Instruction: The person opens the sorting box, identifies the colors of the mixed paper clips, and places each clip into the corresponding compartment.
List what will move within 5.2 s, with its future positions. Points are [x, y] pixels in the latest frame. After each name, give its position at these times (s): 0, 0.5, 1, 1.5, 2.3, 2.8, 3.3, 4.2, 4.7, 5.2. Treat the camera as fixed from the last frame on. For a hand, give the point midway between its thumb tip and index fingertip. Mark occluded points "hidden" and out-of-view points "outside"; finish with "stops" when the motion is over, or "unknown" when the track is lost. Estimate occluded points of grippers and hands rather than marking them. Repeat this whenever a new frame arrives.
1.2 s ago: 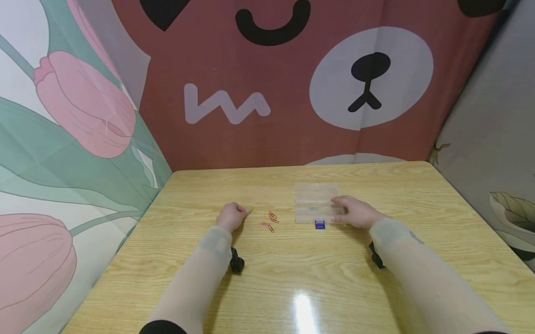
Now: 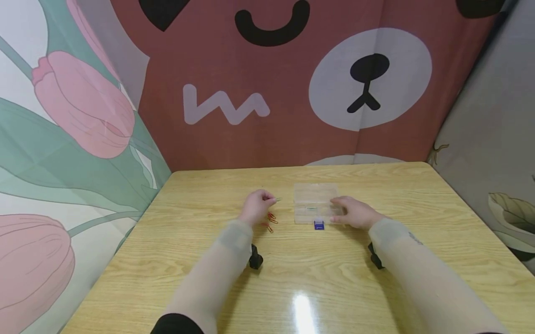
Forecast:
green paper clip: [278, 199] [299, 200] [306, 202] [310, 204] [312, 209] stops
left hand: [277, 201] [297, 201] [305, 202] [309, 203] [309, 204] [294, 202] [279, 204] [261, 211] [264, 223] [266, 225]

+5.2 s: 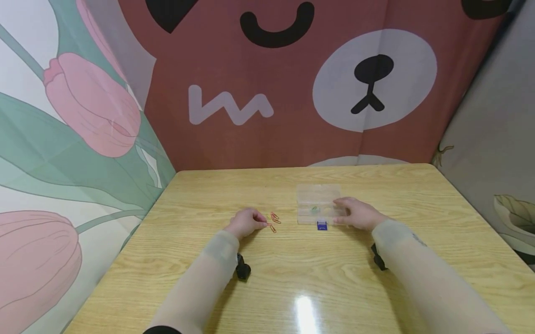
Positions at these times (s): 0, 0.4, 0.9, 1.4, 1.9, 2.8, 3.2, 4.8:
pink paper clip: [267, 224] [268, 223] [268, 222] [267, 216] [281, 207] [299, 201] [302, 201] [303, 208]
left hand: [269, 224] [269, 224] [267, 224] [266, 215] [281, 208] [297, 202] [302, 202] [303, 206]

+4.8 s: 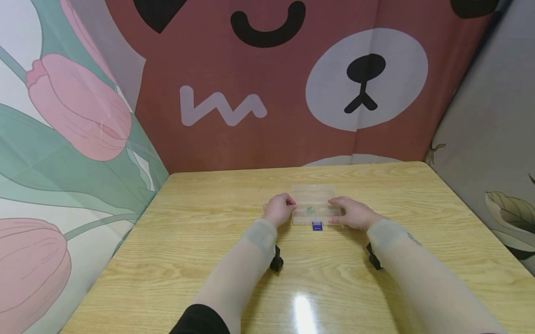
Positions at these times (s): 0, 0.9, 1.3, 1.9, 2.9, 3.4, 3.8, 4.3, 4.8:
yellow paper clip: hidden hidden hidden [255, 215] [255, 215] [255, 214] [255, 214] [256, 213] [263, 208]
left hand: [298, 206] [285, 207] [270, 208] [254, 207] [254, 214] [254, 215] [254, 215] [253, 215] [263, 210]

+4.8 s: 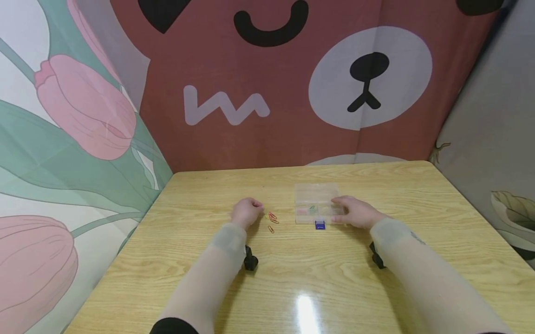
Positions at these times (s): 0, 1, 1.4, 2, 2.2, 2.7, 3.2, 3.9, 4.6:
yellow paper clip: [266, 207] [309, 204] [316, 203] [324, 205] [325, 206] stops
left hand: [265, 208] [307, 204] [316, 205] [324, 205] [324, 206] [325, 207] [315, 205] [292, 203] [272, 208]

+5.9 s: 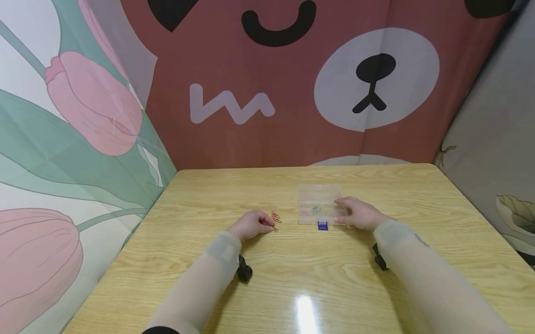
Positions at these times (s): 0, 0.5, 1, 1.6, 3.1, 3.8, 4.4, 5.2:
red paper clip: [274, 228] [275, 228] [275, 228] [277, 221] [314, 210] [316, 216] stops
left hand: [275, 229] [275, 230] [275, 230] [278, 224] [315, 211] [316, 213] [312, 210] [290, 211]

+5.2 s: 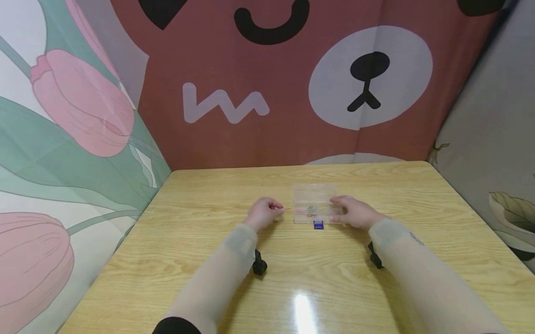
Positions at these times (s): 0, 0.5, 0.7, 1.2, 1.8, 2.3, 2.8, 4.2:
yellow paper clip: hidden hidden hidden [265, 218] [265, 218] [265, 218] [273, 212] [309, 205]
left hand: [285, 210] [271, 212] [269, 213] [267, 213] [267, 217] [264, 219] [271, 213] [307, 205]

